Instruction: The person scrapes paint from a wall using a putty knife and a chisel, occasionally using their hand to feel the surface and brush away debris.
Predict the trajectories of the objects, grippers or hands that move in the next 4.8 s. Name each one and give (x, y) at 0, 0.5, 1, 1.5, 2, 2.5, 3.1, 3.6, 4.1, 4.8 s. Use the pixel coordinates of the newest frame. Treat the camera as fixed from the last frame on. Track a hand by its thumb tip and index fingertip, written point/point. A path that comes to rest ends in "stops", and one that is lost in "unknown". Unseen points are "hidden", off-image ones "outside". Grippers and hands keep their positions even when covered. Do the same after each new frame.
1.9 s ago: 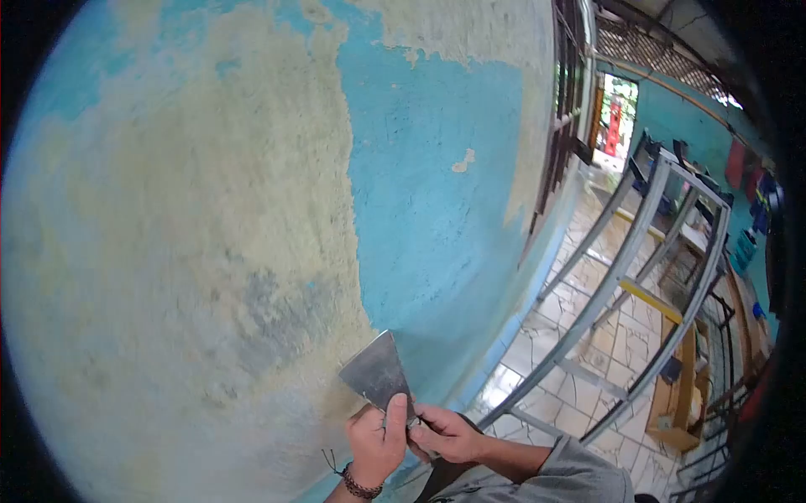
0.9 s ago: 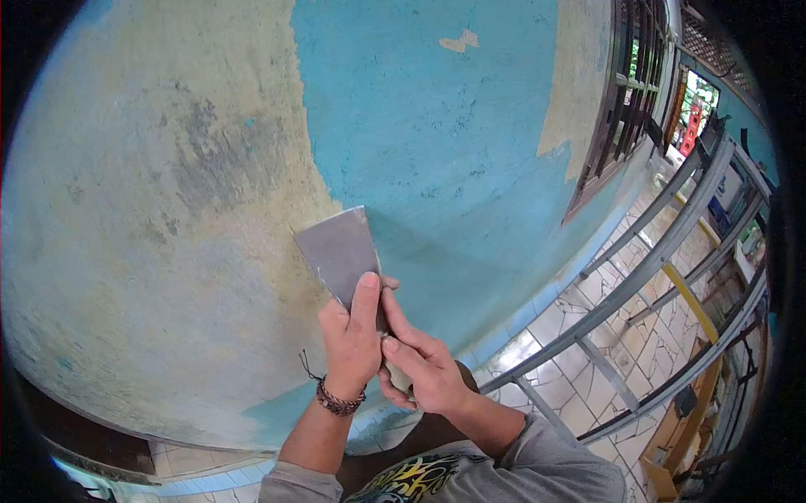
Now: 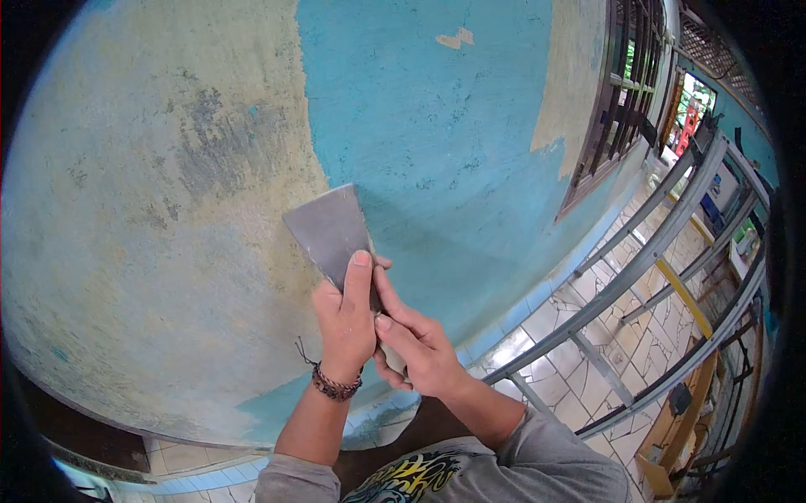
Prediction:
metal putty knife with cream handle: (353, 267) (353, 270) (355, 273) (348, 262) (350, 271) (345, 265) (341, 244) (345, 263) (341, 261) (339, 266)
left hand: (358, 254)/(382, 270) (361, 256)/(385, 272) (362, 258)/(384, 276) (358, 248)/(383, 266) (357, 252)/(381, 270) (356, 250)/(381, 268) (353, 232)/(378, 255) (355, 244)/(380, 264) (351, 243)/(377, 262) (346, 244)/(373, 266)
right hand: (381, 323)/(373, 272) (386, 321)/(377, 275) (386, 325)/(377, 276) (383, 320)/(375, 269) (380, 322)/(374, 272) (377, 319)/(370, 267) (375, 297)/(368, 246) (379, 312)/(371, 263) (375, 314)/(369, 262) (372, 316)/(370, 267)

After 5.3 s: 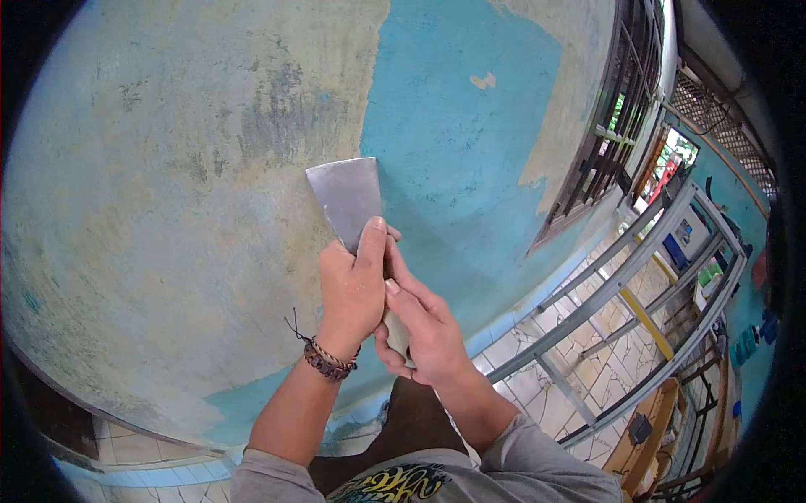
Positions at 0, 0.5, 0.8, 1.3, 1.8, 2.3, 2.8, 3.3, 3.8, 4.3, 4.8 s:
metal putty knife with cream handle: (363, 239) (366, 236) (367, 211) (362, 235) (363, 231) (365, 232) (364, 227) (368, 207) (362, 237) (372, 184) (368, 206)
left hand: (378, 222)/(392, 250) (379, 214)/(394, 240) (384, 192)/(395, 222) (378, 216)/(392, 242) (377, 207)/(393, 236) (378, 204)/(393, 231) (375, 200)/(390, 227) (385, 182)/(397, 215) (375, 203)/(390, 232) (386, 159)/(400, 193) (383, 185)/(398, 204)
right hand: (390, 286)/(382, 246) (394, 282)/(384, 238) (395, 260)/(386, 221) (394, 282)/(384, 243) (391, 276)/(378, 235) (392, 273)/(379, 233) (391, 268)/(379, 228) (401, 249)/(387, 209) (388, 277)/(376, 238) (405, 222)/(392, 185) (400, 250)/(388, 214)

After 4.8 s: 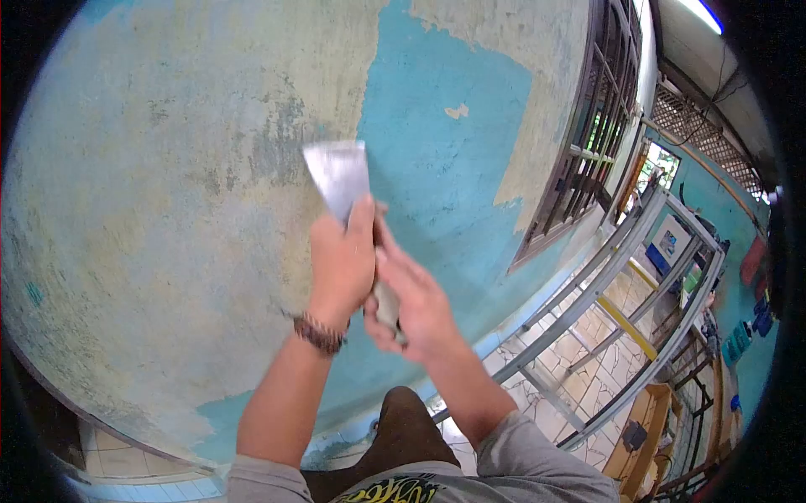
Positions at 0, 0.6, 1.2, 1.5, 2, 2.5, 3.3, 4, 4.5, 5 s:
metal putty knife with cream handle: (354, 220) (356, 213) (382, 348) (405, 298) (392, 227) (391, 231) (396, 215) (397, 216) (407, 198) (401, 209)
left hand: (366, 202)/(380, 219) (366, 190)/(377, 198) (350, 352)/(346, 356) (380, 319)/(399, 290) (392, 218)/(407, 186) (403, 219)/(411, 186) (404, 204)/(416, 174) (403, 200)/(419, 169) (408, 181)/(426, 149) (404, 192)/(424, 162)
right hand: (381, 255)/(371, 228) (379, 247)/(370, 217) (399, 380)/(390, 357) (417, 340)/(396, 317) (411, 261)/(383, 235) (416, 256)/(388, 236) (421, 240)/(395, 222) (423, 236)/(396, 218) (439, 213)/(415, 200) (423, 226)/(402, 214)

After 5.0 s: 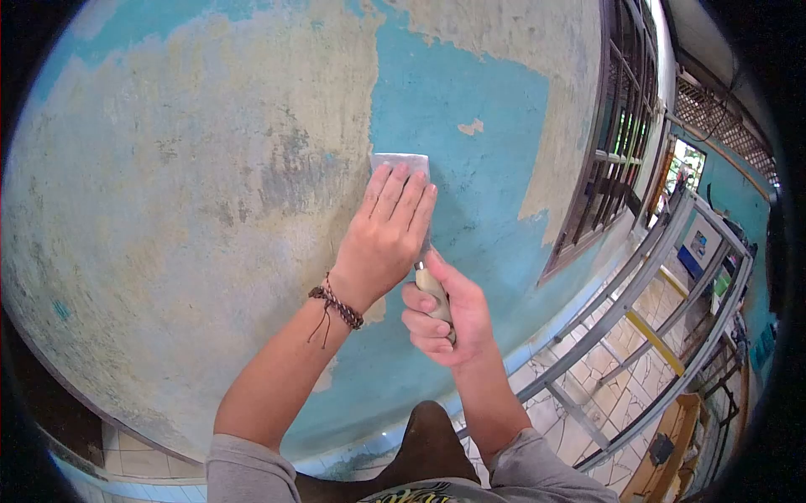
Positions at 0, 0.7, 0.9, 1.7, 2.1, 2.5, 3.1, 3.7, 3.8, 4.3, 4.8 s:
metal putty knife with cream handle: (412, 235) (415, 212) (417, 210) (422, 184) (423, 178) (427, 179) (426, 171) (433, 158) (428, 180) (434, 158) (424, 155)
left hand: (416, 217)/(434, 185) (416, 196)/(434, 161) (417, 192)/(435, 157) (421, 165)/(443, 130) (421, 163)/(441, 126) (427, 162)/(445, 125) (423, 154)/(444, 116) (429, 143)/(451, 104) (425, 164)/(447, 126) (429, 144)/(452, 105) (423, 141)/(445, 104)
right hand: (435, 253)/(413, 241) (442, 231)/(420, 221) (444, 228)/(420, 219) (452, 200)/(435, 213) (455, 189)/(452, 241) (461, 190)/(451, 233) (457, 183)/(459, 231) (463, 171)/(451, 197) (459, 190)/(449, 215) (464, 166)/(463, 215) (455, 164)/(451, 213)

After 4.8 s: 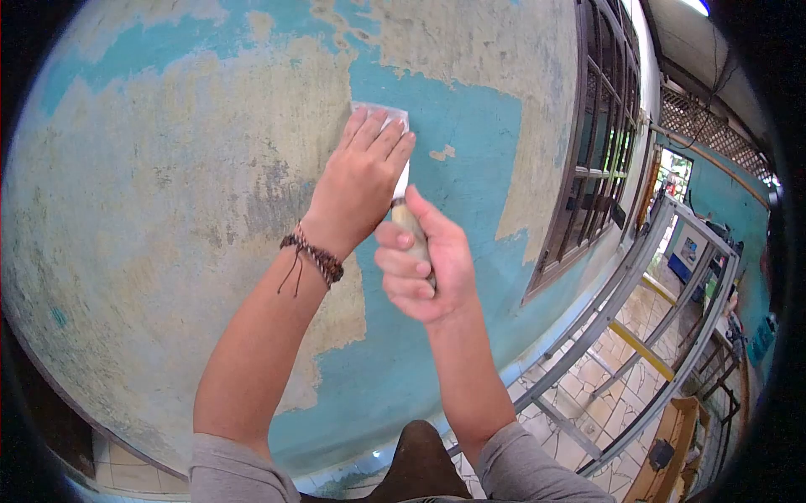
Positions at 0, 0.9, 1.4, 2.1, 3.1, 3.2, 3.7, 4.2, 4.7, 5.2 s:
metal putty knife with cream handle: (390, 182) (396, 193) (399, 142) (400, 140) (396, 456) (398, 451) (381, 396) (365, 369) (349, 337) (344, 343)
left hand: (391, 169)/(411, 134) (393, 178)/(413, 141) (397, 129)/(414, 94) (397, 123)/(413, 86) (368, 465)/(357, 445) (358, 466)/(345, 448) (368, 409)/(367, 394) (378, 381)/(371, 366) (361, 315)/(356, 328) (348, 321)/(348, 341)
right hand: (419, 190)/(412, 235) (425, 195)/(419, 242) (429, 146)/(424, 192) (424, 147)/(416, 168) (404, 461)/(403, 467) (404, 466)/(401, 458) (399, 405)/(390, 383) (399, 348)/(391, 363) (364, 319)/(364, 341) (346, 330)/(359, 354)

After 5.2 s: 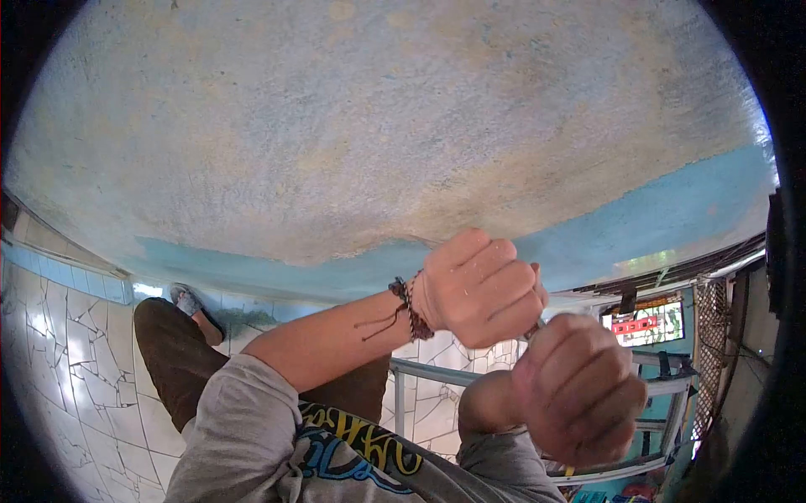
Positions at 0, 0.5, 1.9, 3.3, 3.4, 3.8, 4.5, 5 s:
metal putty knife with cream handle: (529, 327) (525, 331) (358, 359) (395, 289) (421, 304) (451, 292) (477, 313) (476, 315)
left hand: (519, 263)/(502, 297) (512, 264)/(493, 299) (381, 390)/(417, 376) (338, 333)/(339, 304) (348, 338)/(349, 311) (409, 343)/(396, 336) (444, 374)/(422, 366) (443, 373)/(423, 367)
right hand: (639, 398)/(582, 407) (617, 443)/(563, 410) (397, 401)/(388, 402) (397, 338)/(425, 321) (399, 326)/(438, 314) (401, 275)/(422, 307) (426, 301)/(444, 329) (429, 305)/(445, 333)

